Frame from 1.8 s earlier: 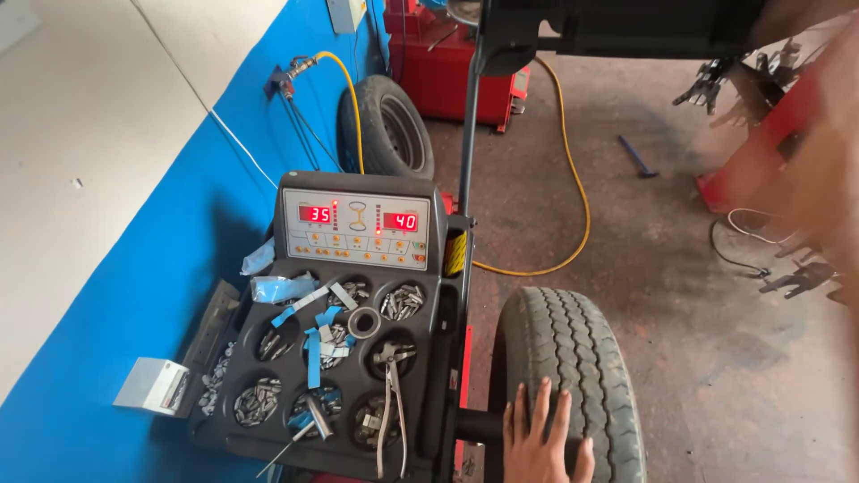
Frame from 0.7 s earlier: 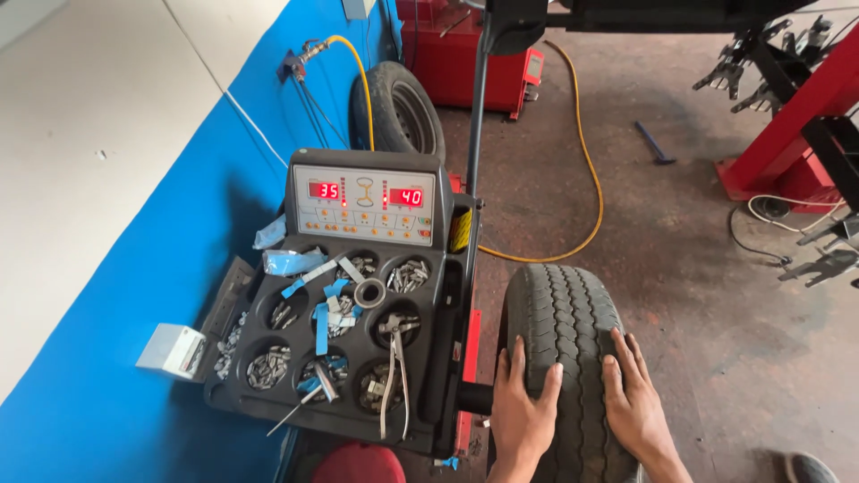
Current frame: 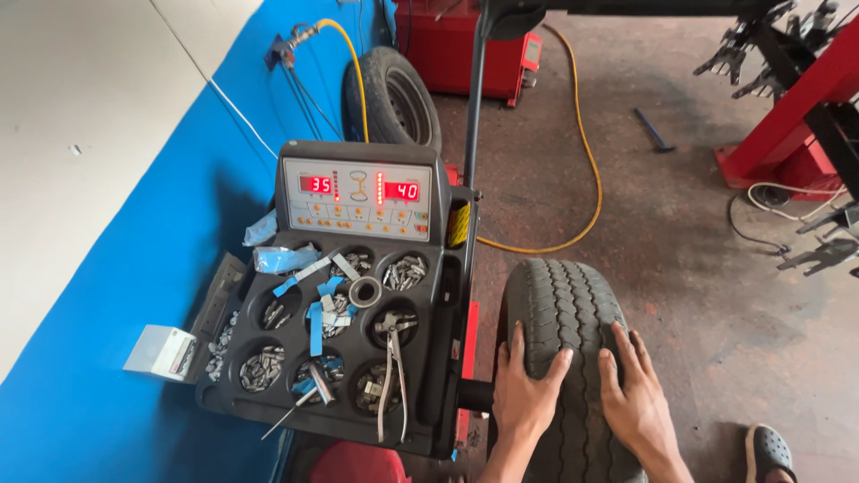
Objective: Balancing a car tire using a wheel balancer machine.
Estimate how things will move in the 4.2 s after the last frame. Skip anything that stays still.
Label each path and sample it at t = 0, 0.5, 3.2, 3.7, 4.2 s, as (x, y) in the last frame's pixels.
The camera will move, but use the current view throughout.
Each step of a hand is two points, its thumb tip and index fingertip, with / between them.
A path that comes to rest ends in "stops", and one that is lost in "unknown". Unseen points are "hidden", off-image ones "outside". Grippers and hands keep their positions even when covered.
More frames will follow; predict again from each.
left hand: (571, 352)/(512, 317) (507, 383)/(480, 362) (362, 261)/(370, 246) (406, 255)/(415, 256) (407, 250)/(407, 244)
right hand: (605, 353)/(619, 323) (562, 372)/(583, 338) unknown

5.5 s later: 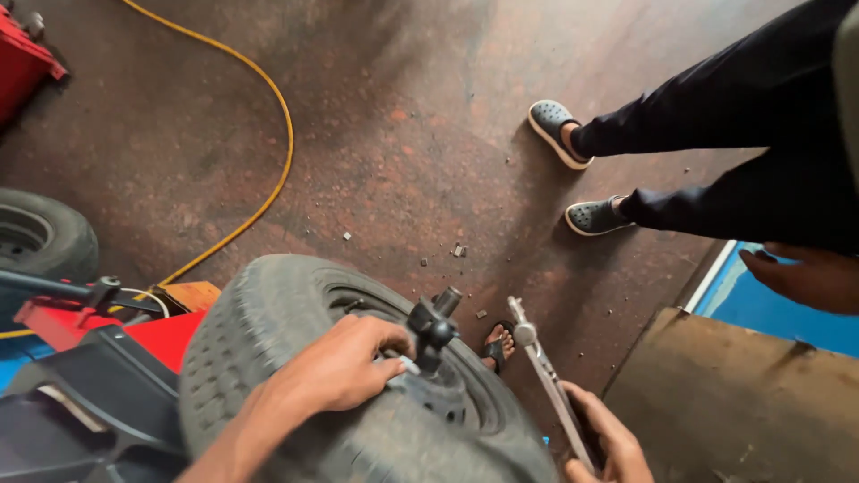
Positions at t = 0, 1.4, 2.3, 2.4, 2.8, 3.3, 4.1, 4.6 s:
wheel weight hammer pliers: (548, 376) (472, 333) (422, 394) (432, 367) (446, 343) (425, 360) (449, 310) (466, 311)
silver clip-on wheel weight: (407, 364) (375, 355) (369, 344) (372, 343) (370, 340) (365, 340) (377, 331) (372, 333)
left hand: (401, 365)/(408, 353) (362, 348)/(377, 354) (357, 325)/(363, 313) (358, 324)/(362, 313) (358, 323)/(359, 311) (358, 325)/(356, 311) (365, 314)/(365, 301) (362, 310)/(362, 298)
right hand: (570, 456)/(565, 391) (479, 400)/(490, 353) (498, 425)/(476, 421) (483, 431)/(468, 393) (478, 408)/(480, 359) (480, 395)/(473, 376) (442, 359)/(455, 309) (490, 378)/(498, 342)

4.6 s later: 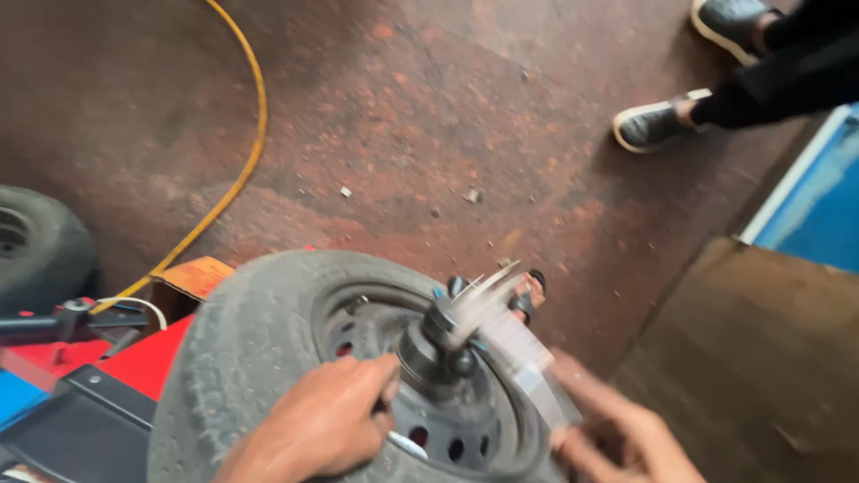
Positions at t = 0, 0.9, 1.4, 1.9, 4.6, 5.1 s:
car tire on steel rim: (356, 373) (356, 373) (356, 373) (356, 373) outside outside
wheel weight hammer pliers: (513, 343) (465, 425) (570, 284) (470, 448) hidden hidden
silver clip-on wheel weight: (407, 444) (402, 436) (405, 441) (411, 461) hidden hidden
left hand: (384, 412)/(379, 389) (385, 412)/(385, 384) (385, 414)/(383, 388) (390, 431)/(389, 404) outside outside
right hand: (566, 445)/(563, 379) (570, 440)/(567, 386) (550, 402)/(550, 363) (588, 406)/(614, 334) unknown

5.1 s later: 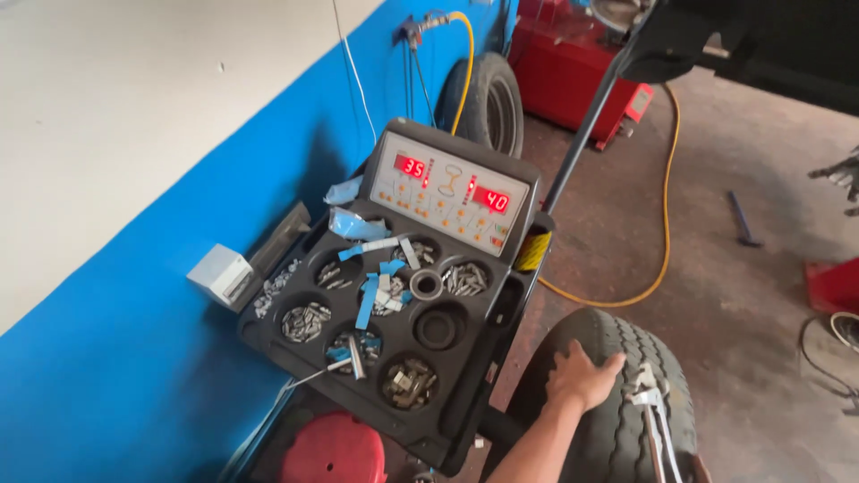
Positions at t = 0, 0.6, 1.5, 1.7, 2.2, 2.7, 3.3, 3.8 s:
car tire on steel rim: (604, 402) (597, 389) (603, 400) (606, 398) (608, 398) (602, 391) (600, 386) (612, 381)
wheel weight hammer pliers: hidden (665, 379) (681, 350) (685, 344) (687, 331) (653, 349) (663, 333) (675, 328)
left hand: (625, 359)/(569, 341) (603, 460)/(541, 414) (630, 420)/(558, 390) (628, 410)/(555, 384) (624, 426)/(548, 381) (630, 400)/(556, 365) (609, 378)/(546, 361) (424, 368)/(423, 362)

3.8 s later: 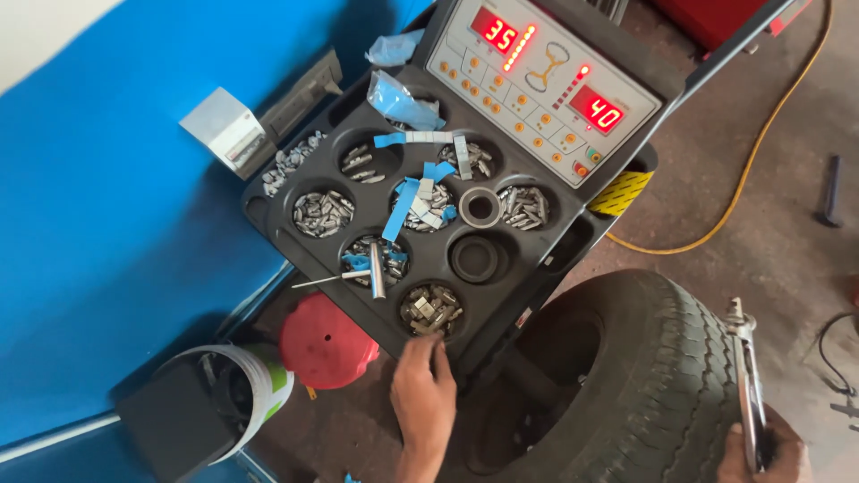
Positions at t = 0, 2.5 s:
wheel weight hammer pliers: (746, 376) (779, 379)
left hand: (441, 347)/(440, 337) (447, 291)/(438, 275)
right hand: (737, 432)/(758, 427) (832, 384)/(810, 362)

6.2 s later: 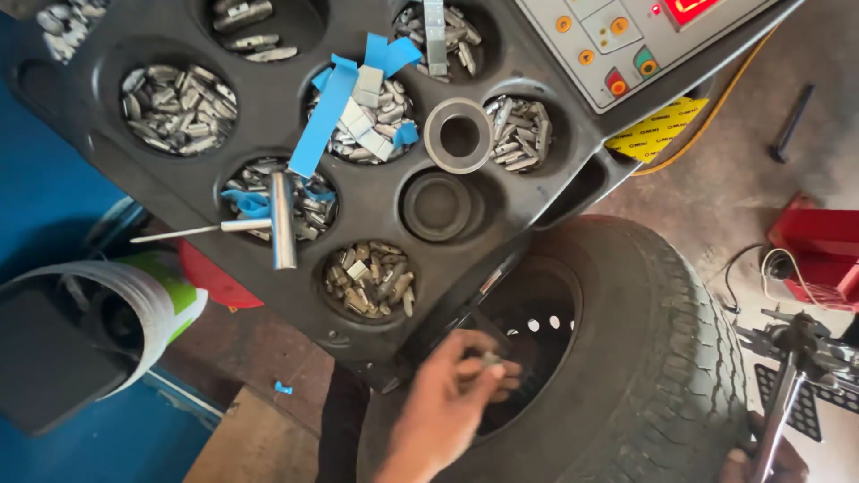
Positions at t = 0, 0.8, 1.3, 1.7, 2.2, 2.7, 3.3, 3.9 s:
wheel weight hammer pliers: hidden hidden (759, 340) (560, 324) (524, 306) (531, 323) (549, 335) (541, 341)
dull gray clip-on wheel weight: (491, 360) (540, 370) (544, 370) (546, 368) (541, 365) (534, 359) (536, 364) (540, 365)
left hand: (497, 369)/(496, 355) (534, 377)/(531, 372) (541, 381)/(539, 375) (538, 379)/(532, 367) (530, 372)/(508, 371) (526, 368)/(503, 372) (526, 371)/(504, 372) (528, 376)/(508, 372)

